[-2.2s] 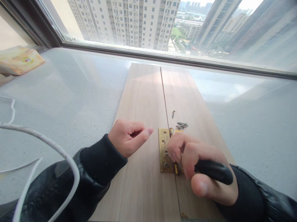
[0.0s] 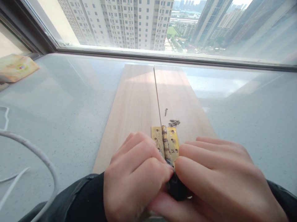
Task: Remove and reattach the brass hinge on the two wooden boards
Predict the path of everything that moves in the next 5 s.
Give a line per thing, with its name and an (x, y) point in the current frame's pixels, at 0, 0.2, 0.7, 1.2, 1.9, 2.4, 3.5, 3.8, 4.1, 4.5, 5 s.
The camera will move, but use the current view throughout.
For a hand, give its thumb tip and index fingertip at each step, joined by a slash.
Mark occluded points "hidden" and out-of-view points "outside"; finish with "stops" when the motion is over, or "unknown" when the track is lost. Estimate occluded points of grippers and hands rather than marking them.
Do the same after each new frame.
black-handled screwdriver: (175, 184) (173, 159) (172, 155) (174, 160) (167, 178) (174, 172) (166, 173) (190, 176) (179, 150) (189, 147) (203, 141)
right hand: (151, 192)/(198, 194) (161, 168)/(186, 180) (176, 173)/(162, 148) (177, 166)/(161, 165) outside/(163, 183) (188, 194)/(164, 198) (194, 166)/(151, 177) unknown

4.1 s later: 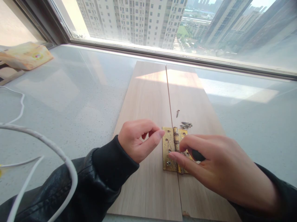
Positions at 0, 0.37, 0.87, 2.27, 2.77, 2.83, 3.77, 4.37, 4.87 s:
black-handled screwdriver: (198, 155) (209, 153) (224, 149) (215, 122) (218, 119) (231, 120) (215, 178) (201, 175) (190, 174)
metal screw: (169, 151) (169, 152) hidden (189, 118) (180, 121) stops
right hand: (172, 152)/(188, 159) (173, 152)/(185, 167) (179, 157)/(184, 170) (194, 121)/(193, 121) (198, 114)/(196, 116) (207, 111)/(206, 122) (218, 173)/(209, 199) (207, 188)/(200, 206) (189, 182)/(177, 179)

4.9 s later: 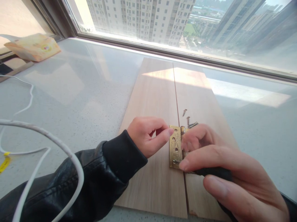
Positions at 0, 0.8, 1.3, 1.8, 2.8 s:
black-handled screwdriver: (207, 171) (207, 176) (201, 174) (213, 176) (201, 170)
right hand: (206, 180)/(191, 176) (227, 220)/(202, 174) (229, 216)/(213, 169) (237, 164)/(202, 175) (235, 185)/(212, 168)

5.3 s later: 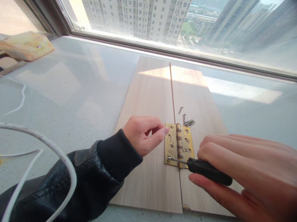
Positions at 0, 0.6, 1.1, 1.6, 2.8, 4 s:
black-handled screwdriver: hidden (190, 166) (196, 173) hidden (193, 156) (189, 167)

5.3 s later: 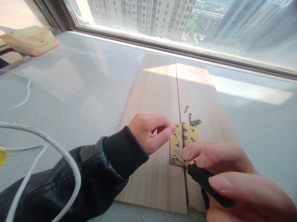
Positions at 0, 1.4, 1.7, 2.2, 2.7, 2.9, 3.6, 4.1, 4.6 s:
black-handled screwdriver: hidden (203, 164) (210, 170) (203, 166) (208, 177) (208, 172) (198, 169) (201, 164) (206, 173)

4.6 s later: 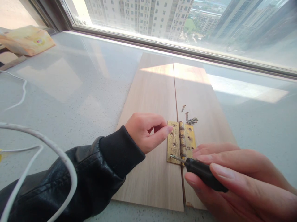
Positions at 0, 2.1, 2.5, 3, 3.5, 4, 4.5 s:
black-handled screwdriver: (200, 170) (200, 161) (200, 160) (202, 164) (206, 168) (203, 163) (203, 161)
right hand: (188, 179)/(207, 167) (197, 175)/(203, 152) (196, 167)/(197, 149) (220, 179)/(192, 157) (244, 169)/(201, 163) (240, 160)/(199, 154) (265, 170)/(199, 152)

